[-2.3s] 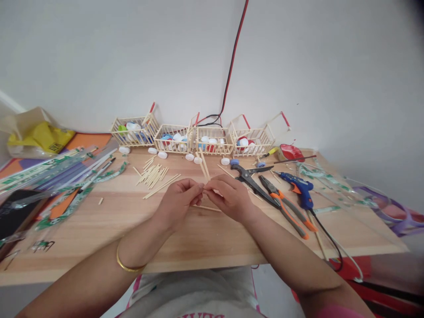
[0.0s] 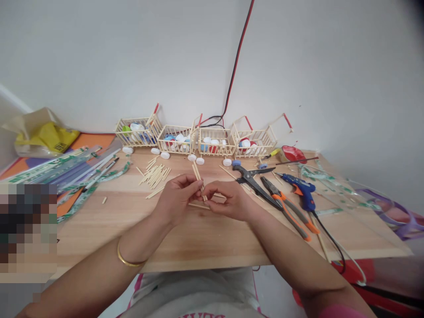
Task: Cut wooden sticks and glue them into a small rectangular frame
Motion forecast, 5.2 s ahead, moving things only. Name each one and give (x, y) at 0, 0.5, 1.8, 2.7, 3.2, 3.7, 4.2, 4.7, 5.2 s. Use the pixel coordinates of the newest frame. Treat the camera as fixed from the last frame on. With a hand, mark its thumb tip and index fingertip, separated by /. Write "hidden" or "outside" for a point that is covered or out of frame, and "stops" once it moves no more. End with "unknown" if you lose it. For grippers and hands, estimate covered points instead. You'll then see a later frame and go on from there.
orange and grey pliers: (286, 204) (286, 204) (286, 204) (286, 204) (286, 204) (286, 204) (284, 202) (286, 199) (251, 189)
left hand: (206, 182)/(202, 184) (200, 177)/(203, 176) (202, 180)/(204, 182) (199, 182)/(201, 178) (199, 183)/(201, 180) (194, 177)/(195, 174) (202, 181)/(202, 179) (202, 184)/(203, 181) (203, 190)/(209, 186)
right hand: (207, 203)/(202, 198) (207, 205)/(207, 203) (206, 215)/(204, 212) (203, 213)/(200, 208) (202, 214)/(200, 208) (213, 203)/(204, 189) (290, 217)/(289, 205) (290, 214)/(294, 196) (254, 206)/(247, 177)

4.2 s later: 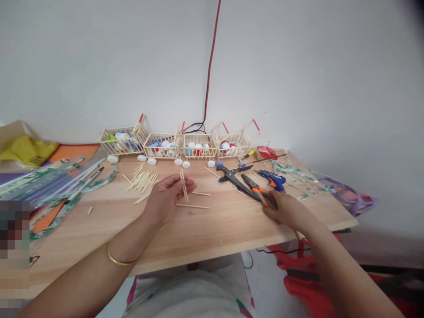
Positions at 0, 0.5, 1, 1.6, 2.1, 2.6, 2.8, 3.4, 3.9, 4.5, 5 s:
pair of thin wooden sticks: (184, 186) (184, 185) (186, 187) (180, 180) (181, 183) (182, 198) (182, 199) (180, 200) (182, 199) (184, 197) (186, 197)
orange and grey pliers: (261, 194) (262, 191) (229, 182) (204, 184) (205, 186) (207, 190) (206, 192) (205, 194) (210, 196) (226, 191) (223, 193)
left hand: (187, 180)/(187, 179) (188, 183)/(189, 180) (188, 188)/(194, 184) (182, 181)/(187, 180) (182, 183)/(189, 185) (192, 188)/(193, 189) (192, 189)/(192, 191) (190, 189)/(192, 191) (192, 188)/(192, 194) (193, 189)/(190, 189) (193, 190)/(192, 189)
right hand: (267, 206)/(266, 197) (266, 204)/(269, 188) (234, 198)/(226, 173) (216, 201)/(201, 178) (216, 196)/(200, 176) (216, 202)/(205, 200) (215, 203)/(206, 203) (209, 207)/(208, 207) (210, 206)/(212, 208) (227, 203)/(222, 200) (225, 207)/(222, 206)

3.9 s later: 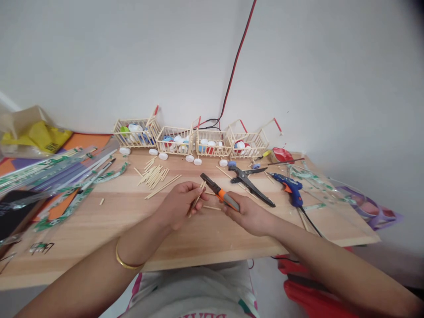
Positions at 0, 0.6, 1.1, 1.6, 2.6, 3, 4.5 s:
pair of thin wooden sticks: (196, 199) (198, 197) (200, 197) (200, 199) (198, 199) (190, 180) (191, 174)
orange and grey pliers: (225, 198) (243, 195) (240, 197) (233, 198) (227, 197) (233, 183) (231, 177)
left hand: (206, 188)/(206, 195) (208, 190)/(204, 189) (209, 191)/(206, 189) (212, 194)/(208, 192) (211, 190)/(211, 192) (197, 175)/(194, 174) (194, 173)/(198, 174)
right hand: (224, 209)/(226, 210) (242, 207)/(236, 203) (242, 212)/(238, 210) (237, 214)/(230, 213) (230, 212)/(225, 211) (232, 194)/(229, 191) (231, 190)/(227, 185)

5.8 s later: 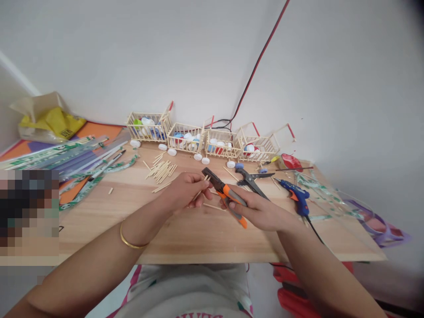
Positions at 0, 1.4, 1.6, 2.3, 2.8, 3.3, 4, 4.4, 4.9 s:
orange and grey pliers: (229, 193) (223, 195) (224, 194) (231, 193) (233, 194) (239, 196) (235, 197) stops
left hand: (212, 183)/(211, 189) (211, 184)/(209, 193) (211, 183)/(211, 191) (214, 184)/(213, 190) (216, 186)/(212, 194) stops
right hand: (231, 207)/(224, 203) (225, 206)/(215, 198) (226, 207)/(216, 194) (232, 208)/(227, 202) (231, 205)/(231, 203) (239, 207)/(233, 205) (236, 208)/(229, 205) stops

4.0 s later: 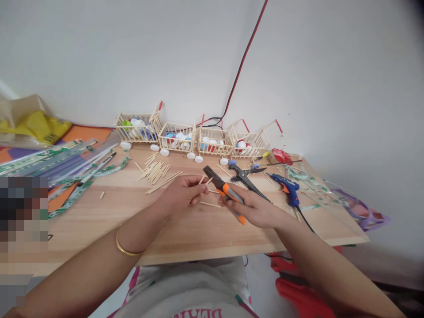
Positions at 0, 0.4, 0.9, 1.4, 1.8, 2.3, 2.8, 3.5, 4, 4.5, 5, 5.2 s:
orange and grey pliers: (228, 193) (226, 193) (226, 193) (226, 193) (226, 191) (227, 191) (238, 190) (251, 201) stops
left hand: (210, 187)/(210, 185) (208, 187)/(210, 185) (208, 186)/(209, 186) (208, 186)/(208, 188) (208, 185)/(206, 189) (208, 186)/(207, 191) (206, 181)/(208, 179) (198, 173)/(201, 172) (205, 176)/(207, 180) (212, 183)/(211, 189) stops
right hand: (229, 203)/(223, 201) (228, 203)/(222, 200) (227, 203)/(221, 199) (227, 202)/(220, 198) (228, 203)/(222, 200) (230, 202)/(222, 197) (240, 198)/(234, 182) (216, 206)/(216, 202) (203, 204)/(202, 206) (204, 209)/(203, 211) (206, 212)/(205, 208) (207, 211)/(206, 208)

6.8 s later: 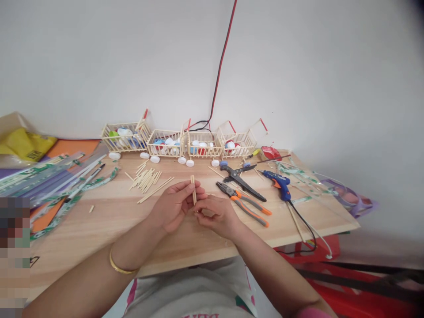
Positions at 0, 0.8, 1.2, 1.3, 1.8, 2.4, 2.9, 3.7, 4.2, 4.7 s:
pair of thin wooden sticks: (194, 192) (194, 194) (196, 194) (196, 194) (194, 194) (198, 194) (201, 204) (186, 189) stops
orange and grey pliers: (242, 201) (243, 201) (268, 191) stops
black cutting shears: (239, 180) (239, 180) (239, 180) (239, 180) (241, 178) (250, 182) (218, 193) (222, 170) (192, 174) (202, 168)
left hand: (197, 186)/(199, 185) (196, 185)/(197, 183) (199, 186)/(199, 185) (199, 186)/(200, 185) (199, 186)/(199, 185) (202, 189)/(205, 190) (204, 198)/(207, 198) (186, 178)/(189, 179) (184, 179)/(185, 177) (189, 179)/(190, 180)
right hand: (198, 214)/(193, 213) (247, 208)/(246, 196) (269, 194)/(271, 190) (267, 189)/(268, 186) (248, 186)/(251, 186) (269, 189)/(265, 209) (225, 207)/(217, 201) (208, 203)/(210, 176) (191, 205)/(190, 177) (200, 196)/(199, 171)

